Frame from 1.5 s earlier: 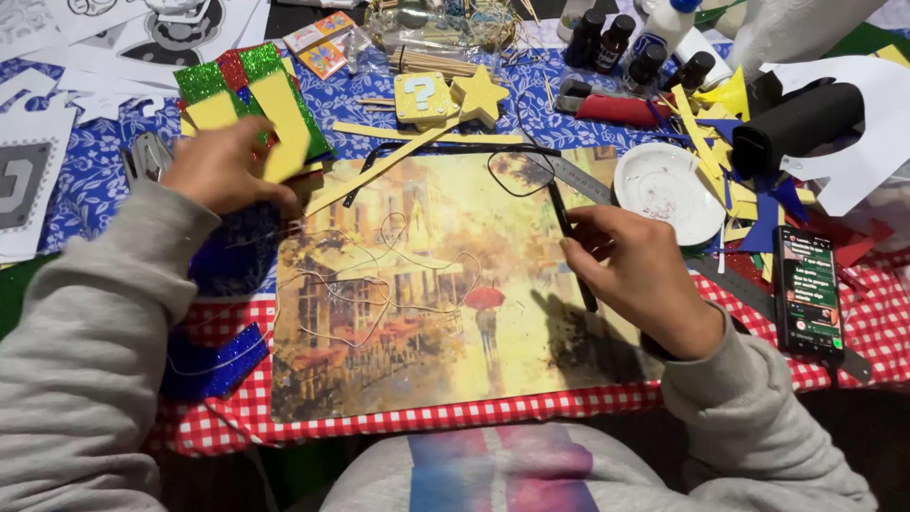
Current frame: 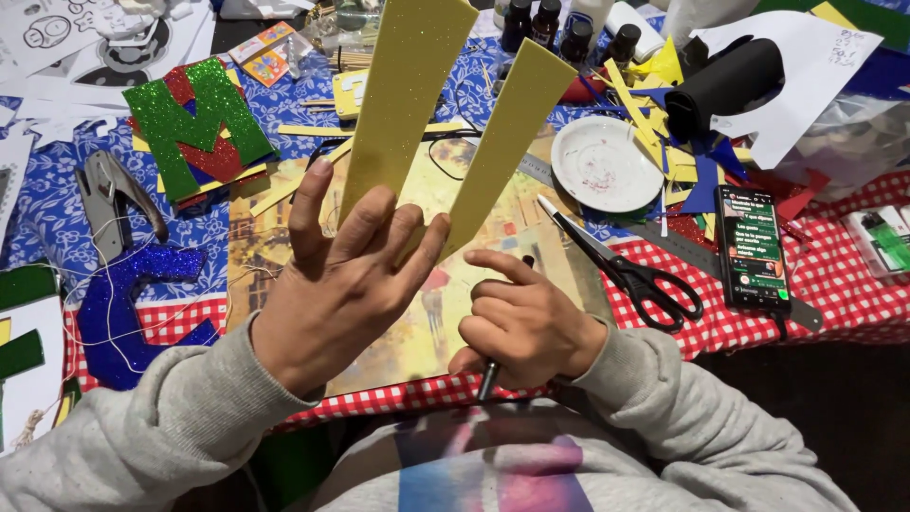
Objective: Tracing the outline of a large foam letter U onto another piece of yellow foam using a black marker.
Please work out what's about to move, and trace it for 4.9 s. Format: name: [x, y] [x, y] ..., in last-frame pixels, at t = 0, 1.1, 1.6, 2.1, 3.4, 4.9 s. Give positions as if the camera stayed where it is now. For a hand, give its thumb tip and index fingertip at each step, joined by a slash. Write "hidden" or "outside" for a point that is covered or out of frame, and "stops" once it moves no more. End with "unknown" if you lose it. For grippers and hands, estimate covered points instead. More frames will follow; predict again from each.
yellow foam letter U: [401, 135] [380, 135] [374, 137] [360, 138] [419, 243] [385, 176]
black marker: [498, 356] [466, 378] [458, 371] [464, 370] [523, 257] [465, 277]
left hand: [411, 260]/[431, 212] [407, 253]/[428, 209] [402, 255]/[426, 215] [398, 255]/[426, 212] [397, 309]/[378, 291] [411, 267]/[409, 249]
right hand: [447, 367]/[494, 338] [428, 359]/[474, 345] [426, 348]/[469, 340] [426, 351]/[470, 342] [468, 244]/[479, 266] [422, 256]/[421, 239]

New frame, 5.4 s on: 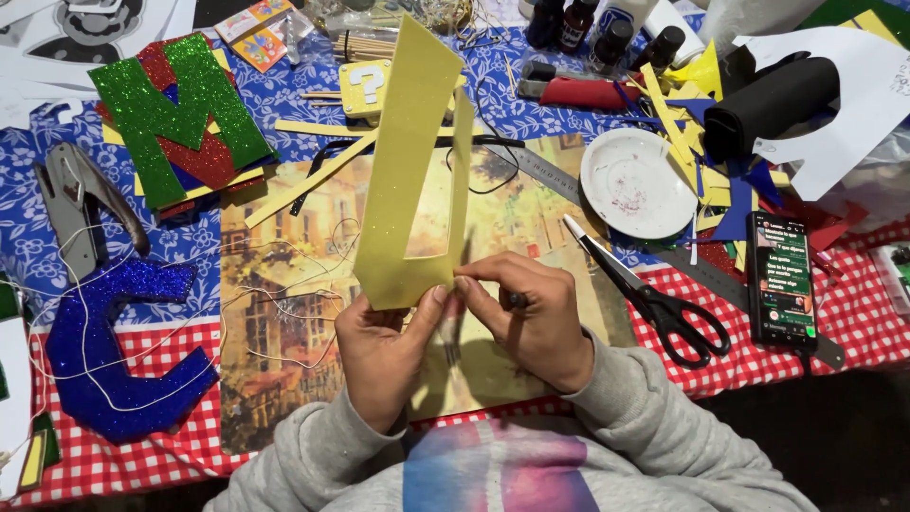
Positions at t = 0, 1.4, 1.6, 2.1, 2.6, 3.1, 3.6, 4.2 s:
yellow foam letter U: [409, 192] [420, 203] [409, 196] [461, 255] [492, 307] [461, 282] [465, 297] [445, 242]
black marker: [516, 302] [500, 356] [557, 362] [598, 276] [588, 268] [607, 299] [689, 415] [469, 281]
left hand: [439, 294]/[440, 277] [454, 307]/[456, 293] [445, 305]/[448, 287] [499, 341]/[490, 310] [396, 307]/[345, 262] [499, 398]/[477, 318] [506, 493]/[472, 472] [520, 386]/[487, 348]
right hand: [462, 283]/[463, 268] [470, 314]/[480, 291] [524, 357]/[533, 344] [531, 271]/[525, 246] [534, 290]/[539, 282] [644, 251]/[569, 282] [641, 421]/[625, 410] [444, 285]/[447, 274]

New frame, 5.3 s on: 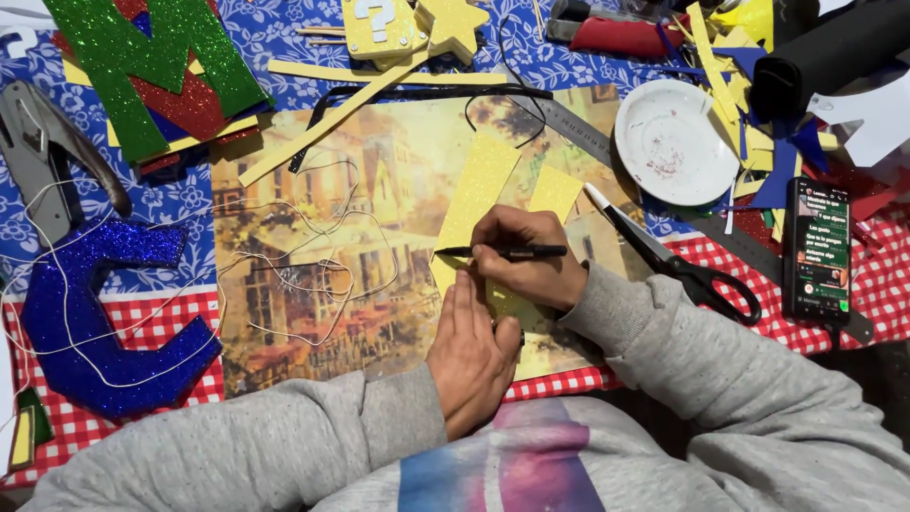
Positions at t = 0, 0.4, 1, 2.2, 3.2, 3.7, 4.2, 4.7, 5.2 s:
yellow foam letter U: [472, 196] [473, 196] [472, 199] [470, 201] [460, 246] [468, 229] stops
black marker: [505, 252] [501, 256] [500, 262] [504, 251] [537, 215] [515, 239] [512, 244] [499, 266] [511, 249]
right hand: [479, 258]/[476, 253] [476, 262]/[476, 255] [477, 264]/[477, 255] [479, 249]/[480, 245] [510, 207]/[512, 208] [489, 241]/[490, 236] [483, 250]/[483, 247] [476, 267]/[476, 258] [485, 250]/[485, 248]

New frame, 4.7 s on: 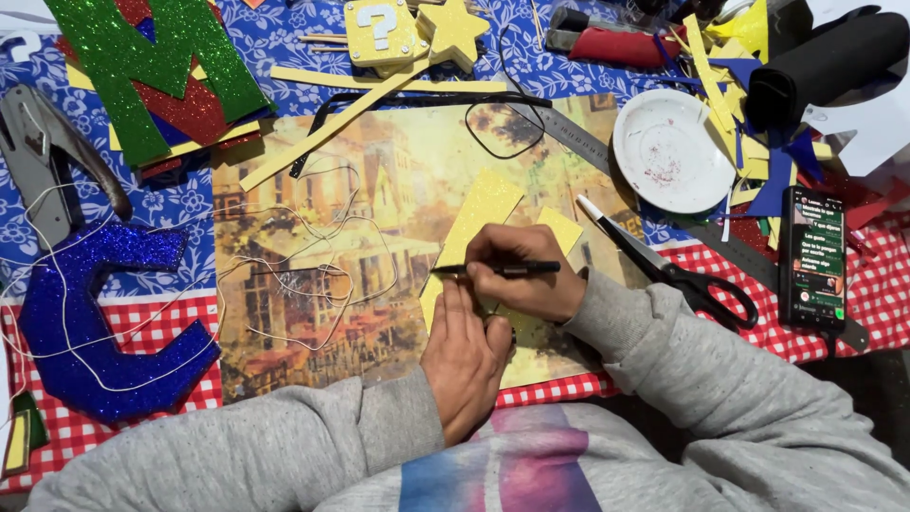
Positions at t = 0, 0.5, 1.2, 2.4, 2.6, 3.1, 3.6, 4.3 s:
yellow foam letter U: [466, 235] [465, 234] [462, 253] stops
black marker: [499, 269] [511, 252] [517, 241] [537, 205] [538, 207] [539, 203] [543, 197] [545, 187]
right hand: [476, 269]/[476, 260] [485, 253]/[485, 250] [491, 237]/[491, 236] [509, 199]/[510, 201] [507, 198]/[507, 202] [513, 192]/[514, 196] [515, 185]/[517, 190] [519, 174]/[522, 179]

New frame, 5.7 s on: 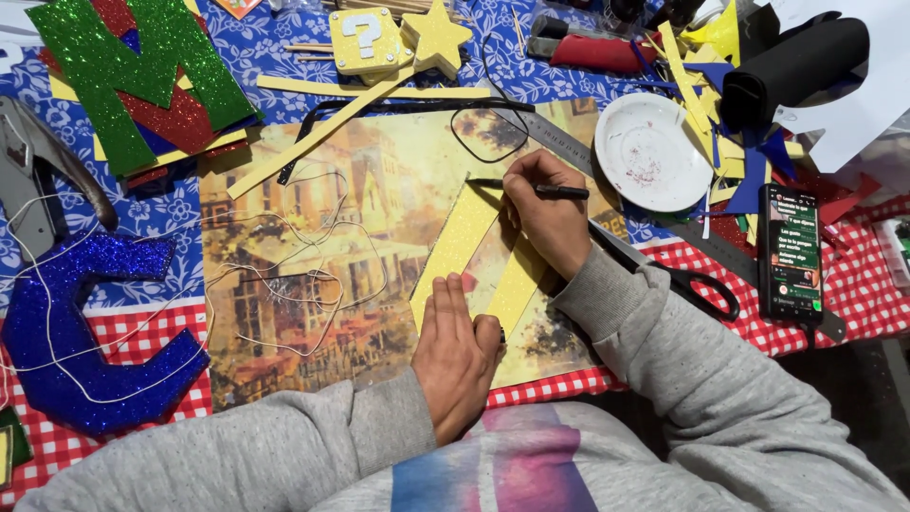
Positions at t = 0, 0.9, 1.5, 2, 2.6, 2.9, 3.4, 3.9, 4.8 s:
black marker: [532, 188] [531, 189] [534, 186] [526, 199] [526, 200] [520, 209] stops
right hand: [507, 174]/[509, 179] [504, 178]/[506, 184] [507, 174]/[510, 178] [500, 188]/[503, 194] [499, 191]/[500, 195] [496, 198]/[498, 201] [493, 200]/[495, 202] [494, 202]/[495, 204] [485, 209]/[488, 212]

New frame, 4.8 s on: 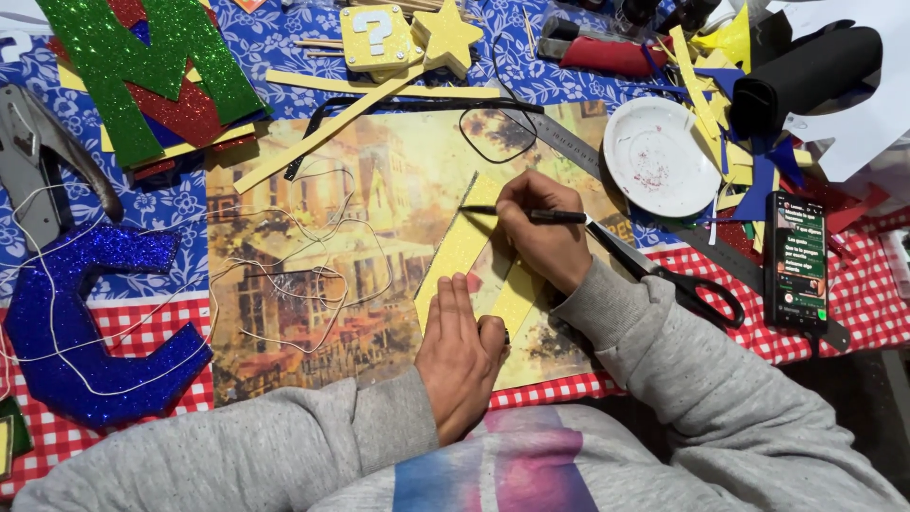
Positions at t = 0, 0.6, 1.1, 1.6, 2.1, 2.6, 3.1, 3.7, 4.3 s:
yellow foam letter U: [461, 249] [456, 225] stops
black marker: [526, 213] [525, 211] [508, 219] [506, 220] [512, 202] [521, 198] [511, 217] [499, 238] [495, 250]
left hand: [502, 343]/[478, 327] [502, 320]/[477, 289] [499, 319]/[476, 286] [501, 321]/[477, 290] [500, 320]/[476, 289] [503, 315]/[477, 283] [489, 346]/[476, 331] [493, 346]/[475, 326] [489, 344]/[476, 321]
right hand: [493, 210]/[496, 213] [499, 202]/[501, 201] [481, 213]/[483, 211] [480, 218]/[482, 217] [482, 199]/[484, 199] [495, 188]/[497, 190] [486, 209]/[488, 206] [473, 237]/[475, 235] [469, 253]/[470, 247]

